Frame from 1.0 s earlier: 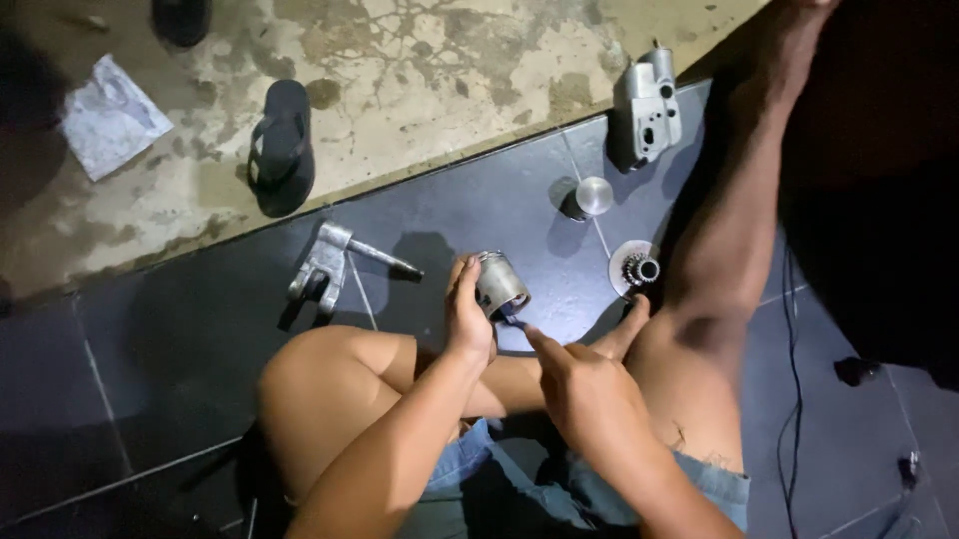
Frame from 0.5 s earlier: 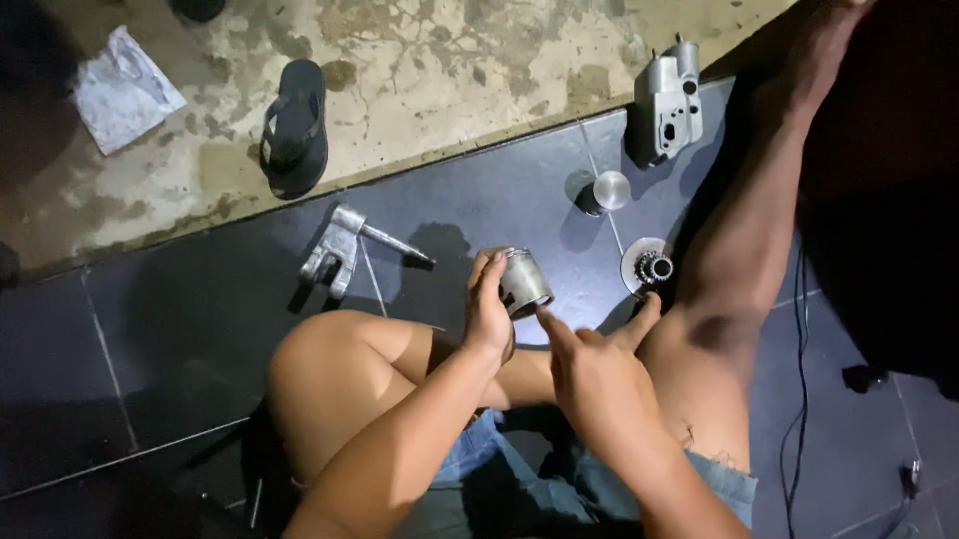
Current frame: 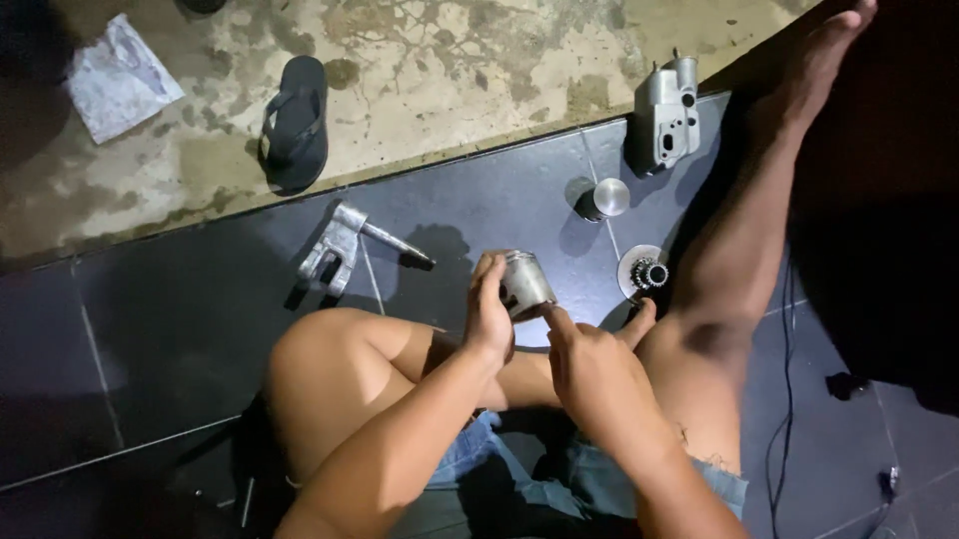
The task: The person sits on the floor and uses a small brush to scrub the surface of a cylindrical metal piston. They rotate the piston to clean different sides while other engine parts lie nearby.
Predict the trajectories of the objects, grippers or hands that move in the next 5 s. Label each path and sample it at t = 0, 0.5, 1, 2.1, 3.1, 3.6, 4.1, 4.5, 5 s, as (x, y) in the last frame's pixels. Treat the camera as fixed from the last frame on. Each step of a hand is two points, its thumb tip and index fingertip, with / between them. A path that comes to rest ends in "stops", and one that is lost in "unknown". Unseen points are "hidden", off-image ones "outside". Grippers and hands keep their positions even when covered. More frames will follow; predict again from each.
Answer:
cylindrical metal piston: (526, 284) (528, 285) (512, 279) (510, 271) (526, 279) (520, 280) stops
small dark brush: (544, 308) (545, 314) (533, 315) (526, 311) (542, 307) (529, 316) (534, 309) (534, 321) (529, 324)
left hand: (495, 261)/(514, 263) (497, 262)/(518, 262) (477, 256)/(502, 252) (476, 250)/(495, 250) (492, 252)/(515, 252) (490, 253)/(511, 253) (489, 258)/(507, 257) stops
right hand: (566, 349)/(557, 314) (566, 349)/(554, 317) (559, 355)/(542, 319) (561, 384)/(537, 330) (562, 349)/(555, 314) (562, 380)/(544, 325) (564, 361)/(544, 314) (567, 359)/(552, 323) (562, 363)/(543, 327)

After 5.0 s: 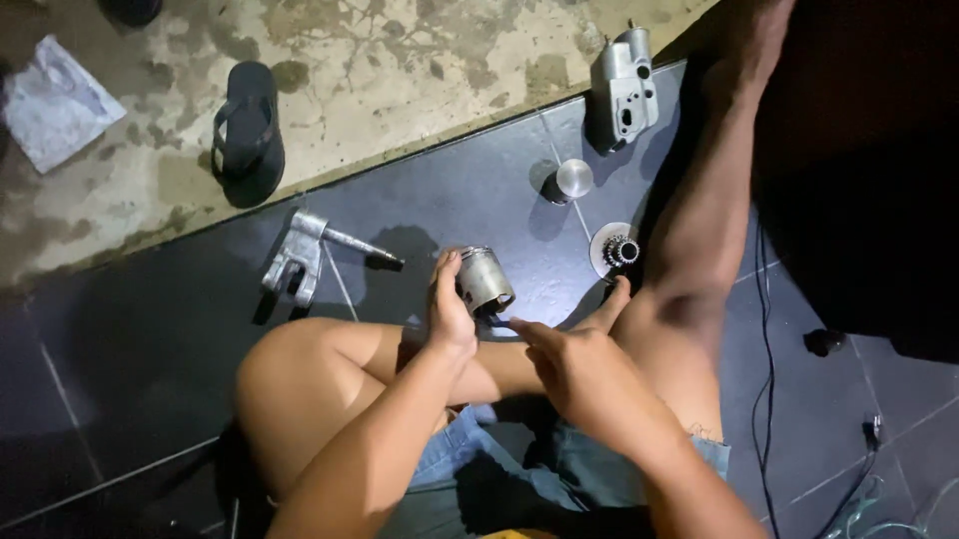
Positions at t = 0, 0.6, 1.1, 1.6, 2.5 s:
right hand: (534, 357)/(513, 322) (531, 358)/(512, 314) (545, 388)/(512, 318) (532, 352)/(505, 299) (544, 357)/(518, 310)

